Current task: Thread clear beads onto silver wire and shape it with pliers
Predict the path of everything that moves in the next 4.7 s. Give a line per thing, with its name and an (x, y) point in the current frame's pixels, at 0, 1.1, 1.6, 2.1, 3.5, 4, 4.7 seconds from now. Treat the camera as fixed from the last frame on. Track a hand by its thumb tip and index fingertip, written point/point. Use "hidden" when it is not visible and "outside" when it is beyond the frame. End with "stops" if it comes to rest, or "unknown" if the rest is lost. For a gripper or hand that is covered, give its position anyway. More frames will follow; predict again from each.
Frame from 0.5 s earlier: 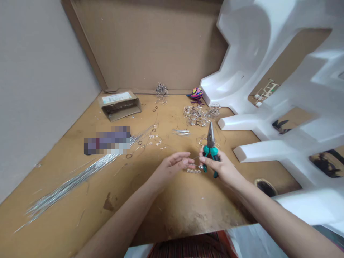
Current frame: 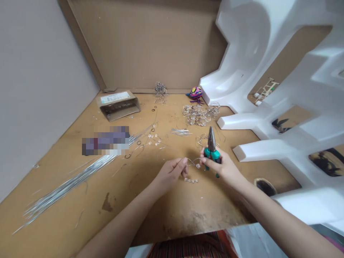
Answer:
green-handled needle-nose pliers: (212, 149) (209, 149) (208, 150) (216, 165) (213, 164) (213, 164) (212, 162)
left hand: (187, 159)/(188, 173) (190, 166)/(190, 174) (190, 166)/(189, 175) (185, 162)/(187, 168) (184, 161)/(188, 168) (187, 163)/(187, 163) (185, 161)/(186, 165)
right hand: (201, 159)/(202, 155) (202, 160)/(201, 156) (201, 160)/(199, 156) (225, 169)/(221, 166) (222, 168)/(219, 164) (223, 168)/(216, 162) (219, 164)/(219, 161)

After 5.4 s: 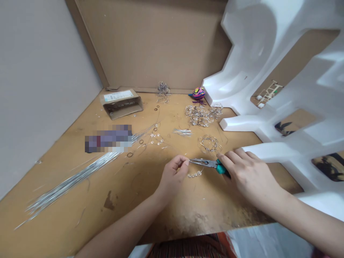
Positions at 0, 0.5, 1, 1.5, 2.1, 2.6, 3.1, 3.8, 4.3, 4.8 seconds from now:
green-handled needle-nose pliers: (215, 164) (214, 164) (213, 164) (212, 166) (207, 163) (222, 159) (208, 165) (208, 169) stops
silver wire loop with clear beads: (195, 168) (195, 168) (194, 166) (194, 167) (192, 165) (190, 160) (189, 164) (191, 169) (195, 174) (190, 166)
left hand: (188, 162)/(189, 167) (187, 160)/(189, 164) (187, 160)/(188, 165) (187, 161)/(188, 166) (185, 159)/(186, 164) (183, 153)/(185, 157) (184, 155)/(188, 159) (188, 158)/(192, 164) (193, 164)/(195, 167) (188, 157)/(187, 159)
right hand: (227, 167)/(221, 161) (224, 165)/(222, 163) (222, 168)/(225, 168) (221, 169)/(223, 170) (216, 165)/(217, 166) (223, 167)/(220, 159) (213, 171)/(209, 163) (205, 158)/(199, 157) (197, 162)/(196, 167) (197, 158)/(191, 157)

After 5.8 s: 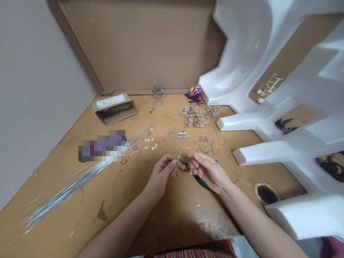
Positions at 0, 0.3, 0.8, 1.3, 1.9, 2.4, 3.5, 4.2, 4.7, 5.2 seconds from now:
silver wire loop with clear beads: (187, 161) (187, 162) (187, 168) (186, 170) (186, 172) (180, 186) (180, 185) (182, 185) stops
left hand: (176, 160)/(176, 164) (176, 162)/(176, 166) (176, 161)/(176, 166) (178, 162)/(179, 168) (179, 164)/(178, 163) (182, 169)/(182, 178) (177, 153)/(180, 152) (178, 163)/(178, 167) (182, 172)/(182, 171) (186, 173)/(181, 174)
right hand: (196, 156)/(190, 156) (197, 155)/(190, 159) (197, 157)/(203, 168) (195, 159)/(193, 166) (192, 160)/(189, 167) (192, 154)/(187, 157) (191, 145)/(189, 145) (189, 161)/(187, 163) (186, 172)/(185, 172) (188, 170)/(186, 174)

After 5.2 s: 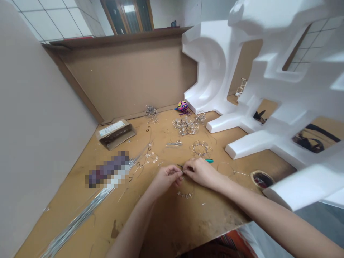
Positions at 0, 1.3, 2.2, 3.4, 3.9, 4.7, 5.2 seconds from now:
green-handled needle-nose pliers: (209, 161) (194, 172) (204, 162) (198, 164) (197, 164) (207, 162) (206, 153)
left hand: (185, 173)/(182, 176) (180, 169)/(180, 173) (178, 172)/(177, 176) (178, 175)/(172, 180) (178, 176)/(171, 180) (180, 171)/(180, 177) (180, 173)/(177, 181)
right hand: (187, 171)/(186, 176) (206, 187)/(198, 161) (211, 160)/(206, 154) (205, 155)/(198, 153) (206, 155)/(198, 154) (226, 161)/(222, 162) (218, 152)/(207, 147)

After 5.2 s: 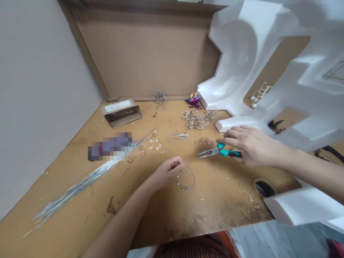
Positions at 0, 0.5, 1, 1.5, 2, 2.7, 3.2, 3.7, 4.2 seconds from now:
green-handled needle-nose pliers: (218, 151) (219, 159) (205, 162) (204, 163) (209, 167) (216, 167) (220, 176) stops
left hand: (185, 166)/(181, 172) (181, 161)/(177, 164) (186, 165)/(181, 169) (186, 165)/(180, 169) (186, 170)/(181, 177) (185, 162)/(182, 168) (189, 168)/(186, 171) (185, 163)/(184, 166) (186, 168)/(184, 171)
right hand: (230, 153)/(219, 145) (229, 154)/(219, 147) (216, 156)/(204, 152) (215, 156)/(204, 153) (223, 170)/(216, 168) (220, 174)/(217, 162) (209, 166)/(202, 162) (190, 163)/(186, 165) (202, 165)/(199, 167)

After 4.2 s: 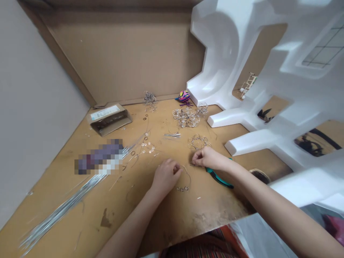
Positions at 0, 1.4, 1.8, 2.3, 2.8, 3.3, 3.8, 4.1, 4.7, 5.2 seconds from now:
silver wire loop with clear beads: (183, 180) (182, 181) (183, 180) (180, 175) (180, 173) (180, 174) (184, 175) (181, 174) (180, 171) (181, 169)
left hand: (180, 169)/(179, 172) (180, 167)/(181, 172) (179, 164)/(181, 164) (178, 164)/(180, 167) (176, 161)/(176, 164) (178, 163)/(178, 165) (181, 166)/(181, 167) (181, 166)/(181, 166) (176, 161)/(176, 162) (177, 161)/(178, 164)
right hand: (196, 163)/(194, 166) (193, 169)/(191, 172) (192, 167)/(189, 169) (183, 160)/(183, 162) (184, 171)/(181, 172) (184, 169)/(180, 168) (184, 164)/(182, 167) (184, 158)/(183, 163) (187, 174)/(188, 174) (181, 161)/(181, 164)

